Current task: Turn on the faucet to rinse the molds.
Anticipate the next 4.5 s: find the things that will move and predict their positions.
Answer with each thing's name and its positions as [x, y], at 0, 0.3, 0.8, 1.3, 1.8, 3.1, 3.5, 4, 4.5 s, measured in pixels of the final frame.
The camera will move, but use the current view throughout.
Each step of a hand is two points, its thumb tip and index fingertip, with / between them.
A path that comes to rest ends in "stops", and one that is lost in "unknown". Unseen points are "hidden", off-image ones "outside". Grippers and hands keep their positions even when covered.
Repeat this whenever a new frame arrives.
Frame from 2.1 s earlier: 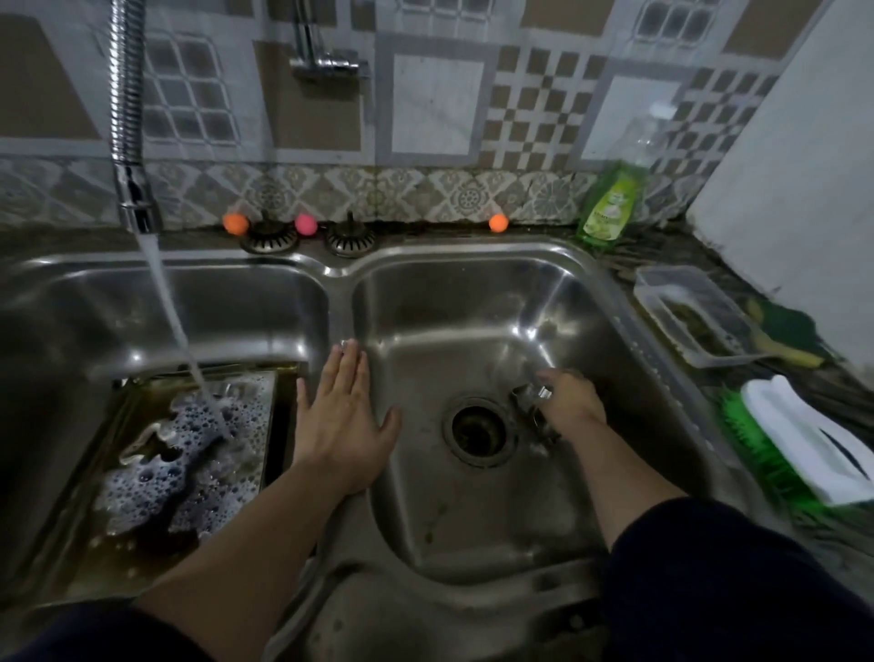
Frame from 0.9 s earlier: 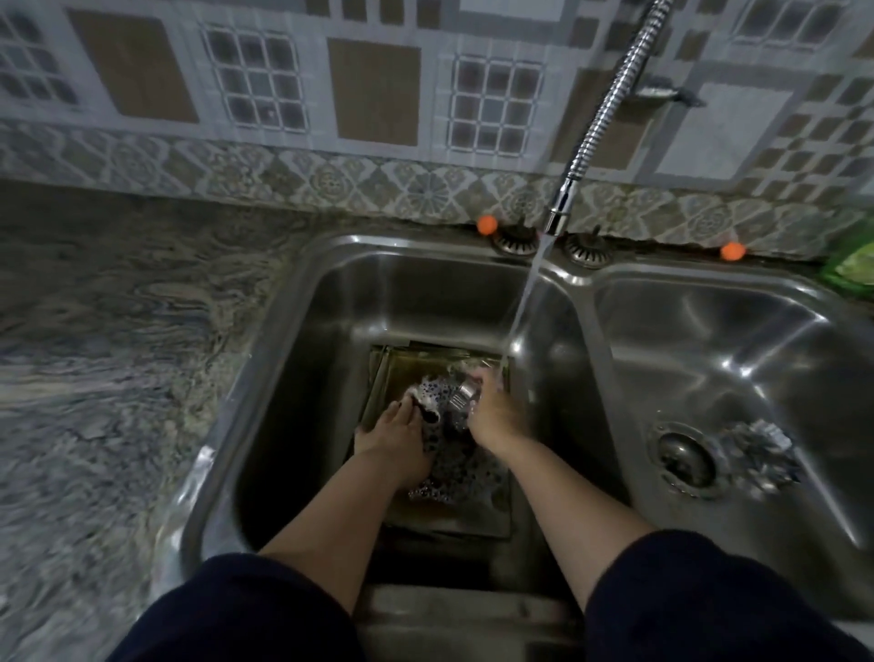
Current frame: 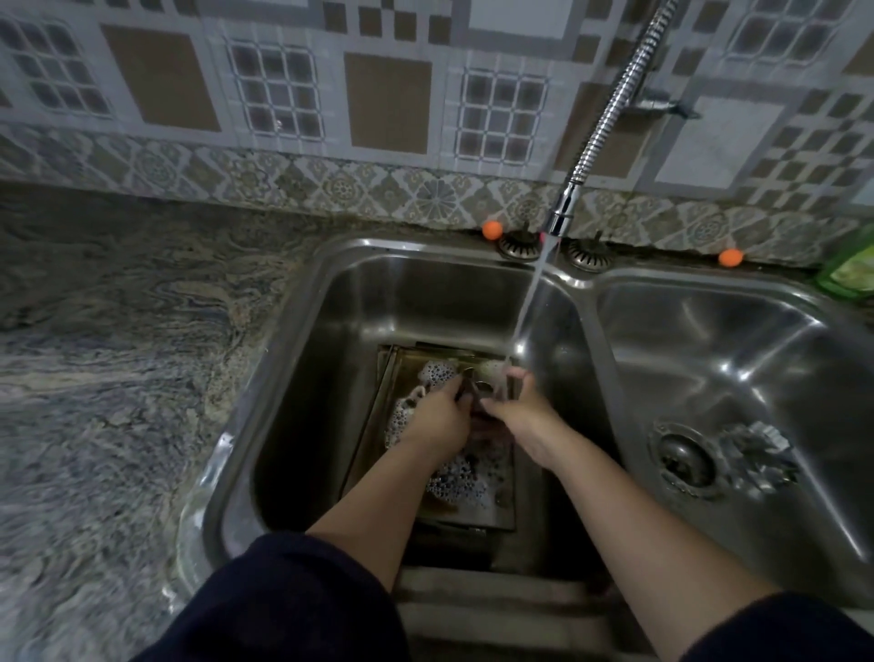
small metal cookie cutter: [482, 385] [492, 384] [500, 381] [525, 372] [696, 402] hidden hidden hidden hidden
star-shaped metal cookie mold: [415, 400] [415, 400] [415, 400] [415, 400] [415, 400] [415, 400] [431, 400] [465, 403] [501, 407]
left hand: [467, 395]/[461, 373] [486, 398]/[481, 374] [493, 400]/[486, 375] [498, 366]/[519, 368] [645, 405]/[618, 356] [608, 413]/[576, 369] [417, 427]/[419, 395] [454, 396]/[452, 378] [483, 395]/[491, 399]
right hand: [479, 395]/[495, 375] [494, 403]/[499, 383] [514, 396]/[509, 391] [520, 396]/[523, 381] [681, 416]/[691, 403] [632, 398]/[628, 374] [467, 434]/[441, 403] [475, 396]/[470, 413] [504, 416]/[509, 400]

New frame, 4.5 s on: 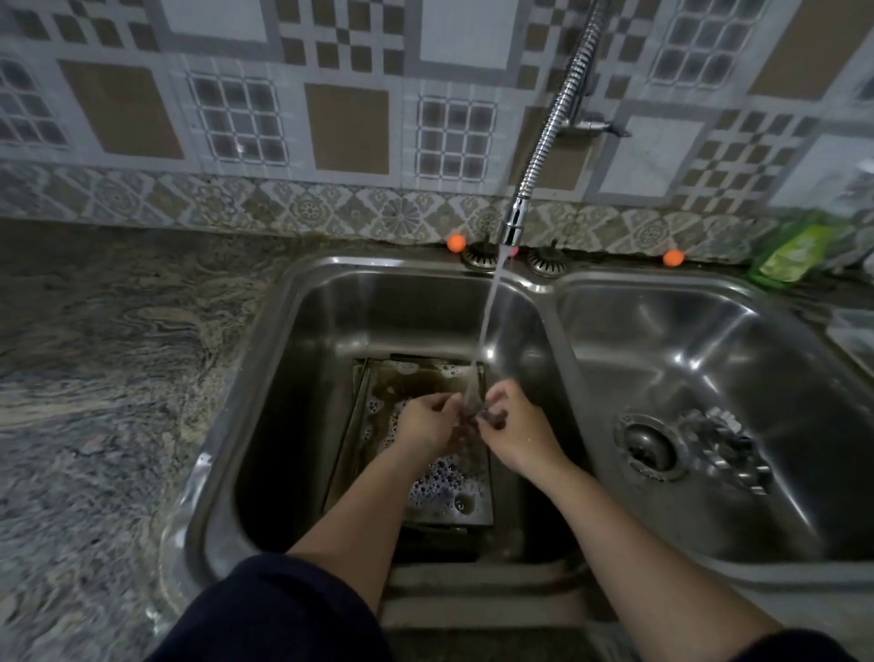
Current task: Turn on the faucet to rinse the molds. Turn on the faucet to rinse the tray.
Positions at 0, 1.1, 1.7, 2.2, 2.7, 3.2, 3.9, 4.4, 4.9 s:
star-shaped metal cookie mold: [474, 410] [527, 370] [728, 428] [721, 424] hidden hidden hidden hidden hidden
stained metal baking tray: [421, 444] [421, 444] [421, 444] [421, 444] [421, 444] [419, 438] [453, 426] [417, 379] [440, 334]
left hand: [456, 399]/[463, 403] [511, 346]/[520, 334] [618, 407]/[581, 354] [616, 406]/[583, 355] [527, 421]/[506, 379] [402, 442]/[385, 400] [411, 397]/[380, 367] [378, 372]/[356, 318] [414, 392]/[435, 317]
right hand: [476, 417]/[480, 402] [529, 380]/[530, 368] [731, 449]/[738, 423] [729, 434]/[730, 405] [551, 414]/[538, 380] [442, 439]/[466, 398] [464, 403]/[510, 342] [420, 372]/[441, 337] [445, 251]/[433, 260]

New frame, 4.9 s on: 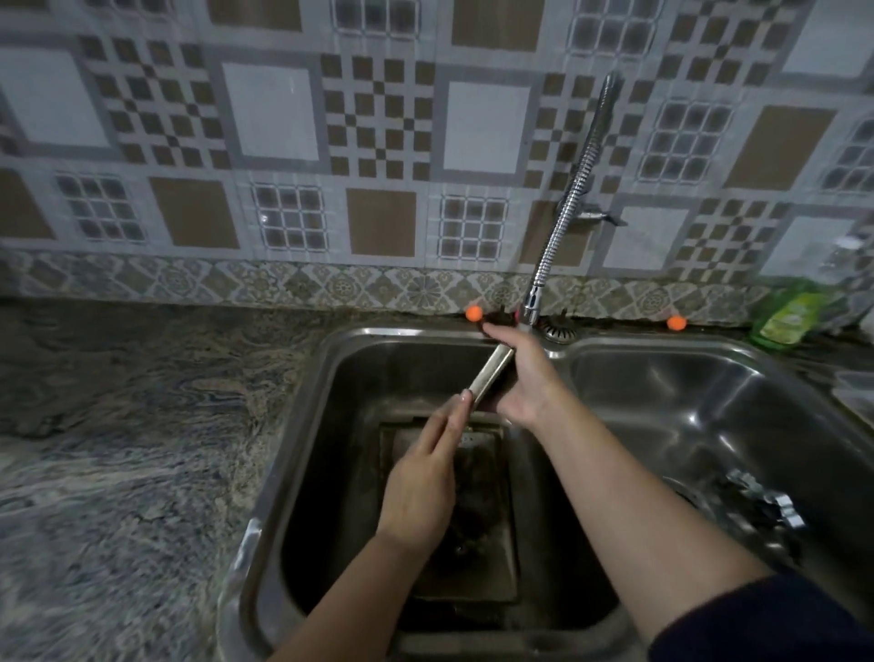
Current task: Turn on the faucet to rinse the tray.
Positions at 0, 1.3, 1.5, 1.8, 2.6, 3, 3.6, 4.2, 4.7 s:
stained metal baking tray: [471, 403] [510, 401] [524, 385] [563, 416] [745, 443] [668, 494] [658, 503] [665, 493] [665, 493]
left hand: [447, 456]/[468, 389] [506, 454]/[503, 393] [487, 442]/[525, 377] [479, 406]/[480, 349] [650, 471]/[608, 422] [637, 475]/[602, 424] [634, 473]/[602, 419] [590, 478]/[565, 439] [426, 504]/[406, 473]
right hand: [473, 329]/[461, 335] [571, 356]/[631, 329] [612, 322]/[654, 313] [601, 403]/[655, 357] [747, 411]/[763, 356] [684, 469]/[696, 434] [670, 484]/[684, 436] [605, 436]/[589, 415] [482, 494]/[489, 463]

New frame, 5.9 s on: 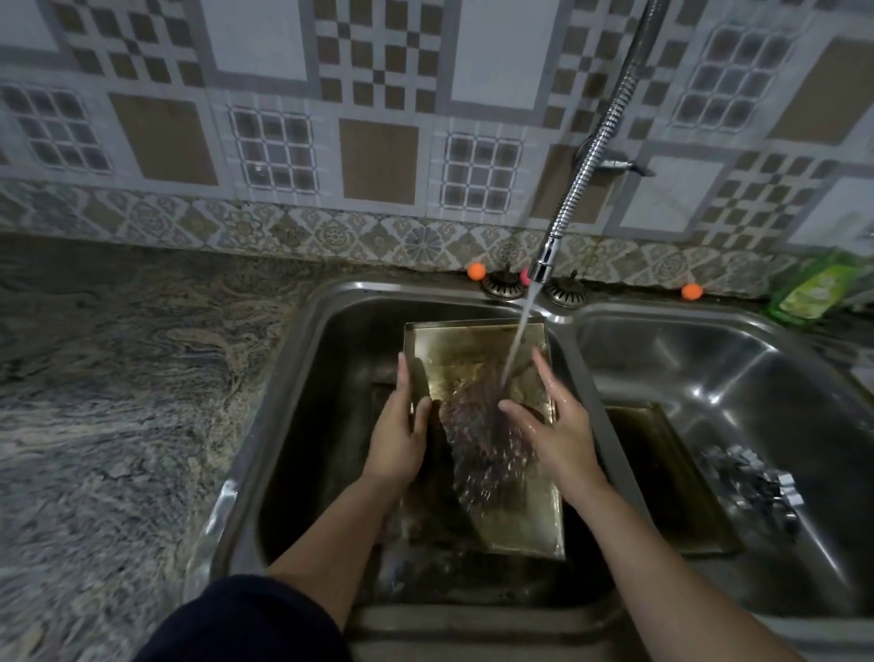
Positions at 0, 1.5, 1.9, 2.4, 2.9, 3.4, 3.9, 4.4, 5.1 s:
stained metal baking tray: [481, 437] [538, 361] [506, 347] [435, 377] [574, 370] [750, 406] [685, 475] [681, 481] [679, 470]
left hand: [427, 397]/[401, 350] [502, 389]/[485, 357] [457, 420]/[488, 367] [393, 384]/[362, 338] [533, 409]/[495, 371] [656, 450]/[613, 400] [650, 454]/[610, 395] [650, 452]/[608, 395] [432, 450]/[419, 421]
right hand: [499, 404]/[533, 348] [599, 274]/[647, 248] [513, 273]/[548, 252] [478, 369]/[503, 333] [592, 354]/[614, 275] [757, 391]/[778, 324] [701, 472]/[723, 432] [696, 472]/[699, 442] [480, 457]/[476, 424]

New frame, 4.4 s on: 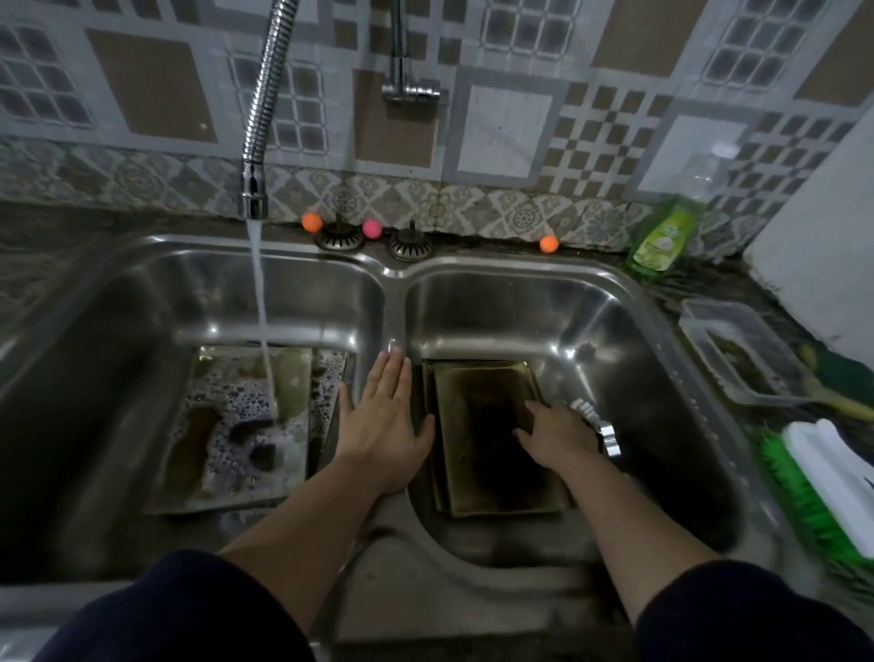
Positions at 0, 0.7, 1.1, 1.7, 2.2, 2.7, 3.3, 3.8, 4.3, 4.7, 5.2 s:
stained metal baking tray: [496, 437] [462, 438] stops
stained metal baking tray: [239, 429] [237, 429] [245, 430] [251, 412] [220, 350] [211, 325] [289, 302] [204, 298] [227, 356] [389, 323] [534, 400]
left hand: [433, 409]/[404, 351] [225, 415]/[227, 385] [209, 428]/[182, 397] [229, 405]/[187, 372] [164, 347]/[125, 282] [226, 345]/[242, 288] [250, 341]/[267, 318] [179, 373]/[157, 309] [141, 354]/[131, 305] [332, 356]/[334, 322] [433, 421]/[400, 360]
right hand: [515, 428]/[529, 398] [271, 420]/[282, 386] [259, 418]/[283, 383] [245, 379]/[282, 315] [199, 349]/[296, 285] [242, 242]/[311, 201] [299, 220]/[384, 195] [164, 233]/[234, 215] [265, 330]/[315, 282] [398, 304]/[420, 202] [543, 396]/[567, 328]

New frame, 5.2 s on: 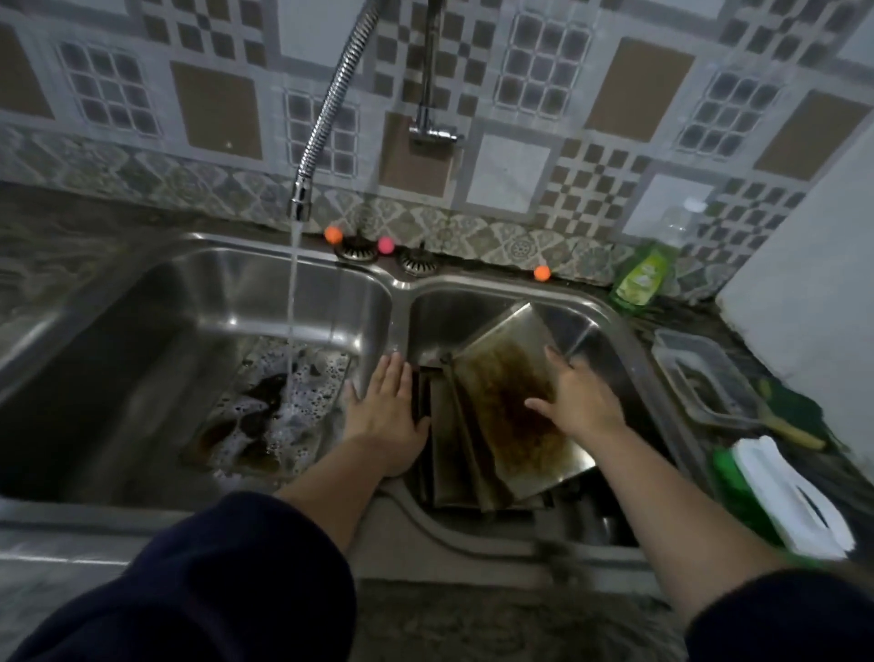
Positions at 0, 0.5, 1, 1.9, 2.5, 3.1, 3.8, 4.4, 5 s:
stained metal baking tray: [519, 403] [498, 441] stops
stained metal baking tray: [270, 410] [270, 410] [270, 410] [272, 405] [266, 404] [236, 352] [183, 312] [218, 326] [288, 289]
left hand: [429, 411]/[404, 357] [430, 408]/[407, 354] [434, 413]/[409, 355] [252, 398]/[252, 368] [261, 392]/[255, 378] [195, 317]/[189, 281] [161, 289]/[132, 239] [263, 291]/[290, 269] [273, 333]/[282, 302]
right hand: [526, 398]/[551, 343] [511, 437]/[540, 404] [501, 421]/[529, 379] [301, 420]/[332, 379] [281, 394]/[326, 353] [278, 350]/[321, 307] [224, 331]/[257, 287] [280, 272]/[327, 248] [357, 232]/[415, 228]

